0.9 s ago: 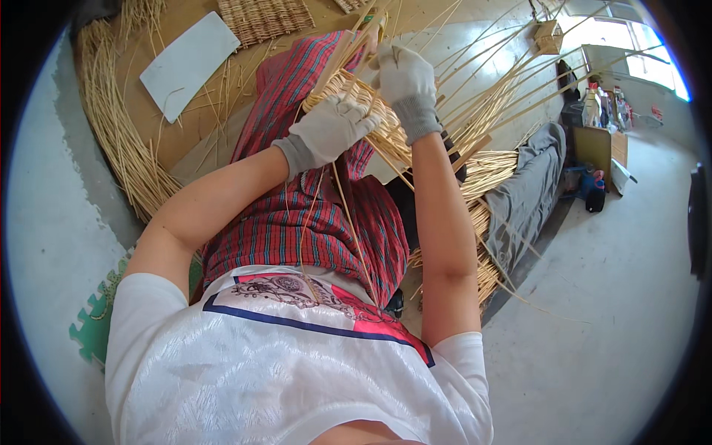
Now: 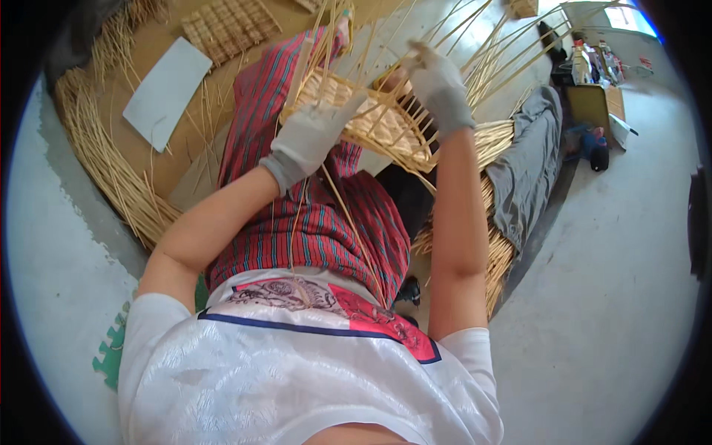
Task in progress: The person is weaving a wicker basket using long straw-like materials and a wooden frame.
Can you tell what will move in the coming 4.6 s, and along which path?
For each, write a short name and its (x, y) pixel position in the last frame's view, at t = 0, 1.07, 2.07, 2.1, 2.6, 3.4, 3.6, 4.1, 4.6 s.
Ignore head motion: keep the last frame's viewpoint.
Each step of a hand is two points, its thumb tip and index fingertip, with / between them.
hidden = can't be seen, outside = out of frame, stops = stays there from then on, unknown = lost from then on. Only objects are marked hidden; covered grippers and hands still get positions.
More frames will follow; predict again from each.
unfinished wicker basket: (362, 116) (348, 111) (346, 111) (351, 109) (348, 112) (350, 110) (353, 110) (352, 108) (363, 104)
left hand: (332, 128)/(362, 93) (353, 137)/(372, 124) (374, 146)/(389, 139) (377, 148)/(388, 142) (375, 141)/(392, 123) (397, 157)/(402, 150) (398, 151)/(404, 142) (376, 146)/(397, 115) (392, 156)/(414, 117)
right hand: (405, 61)/(417, 39) (385, 132)/(375, 140) (419, 115)/(418, 112) (410, 94)/(409, 97) (438, 155)/(452, 141) (432, 90)/(429, 93) (442, 161)/(433, 166) (429, 87)/(468, 57) (425, 163)/(425, 147)

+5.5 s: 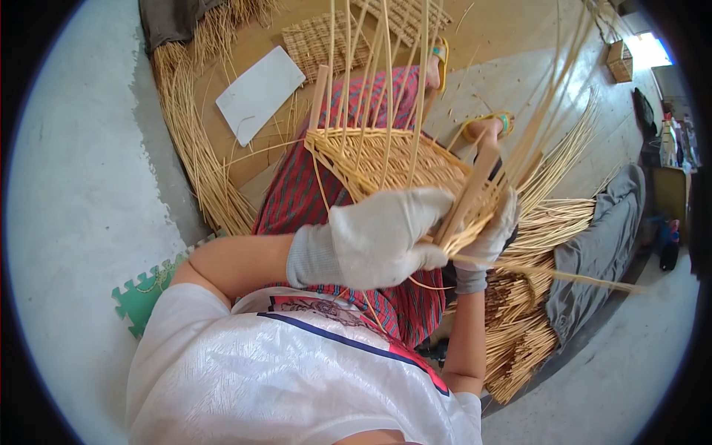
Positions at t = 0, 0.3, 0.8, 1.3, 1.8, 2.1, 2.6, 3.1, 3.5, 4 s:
unfinished wicker basket: (400, 172) (421, 193) (425, 162) (426, 166) (441, 175) (433, 172) stops
left hand: (438, 259)/(455, 222) (408, 293)/(423, 265) (363, 164)/(364, 151) (372, 162)/(377, 146) (388, 165)/(385, 156) (387, 167)/(381, 154) (384, 173)/(384, 156) (397, 176)/(383, 154) (390, 156)/(385, 150) (398, 191)/(432, 177)
right hand: (463, 209)/(509, 192) (466, 260)/(482, 249) (399, 210)/(423, 188) (398, 205)/(415, 191) (419, 143)/(439, 105) (409, 215)/(433, 189) (394, 223)/(404, 202) (421, 228)/(460, 205) (413, 194)/(435, 179) (419, 242)/(437, 223)

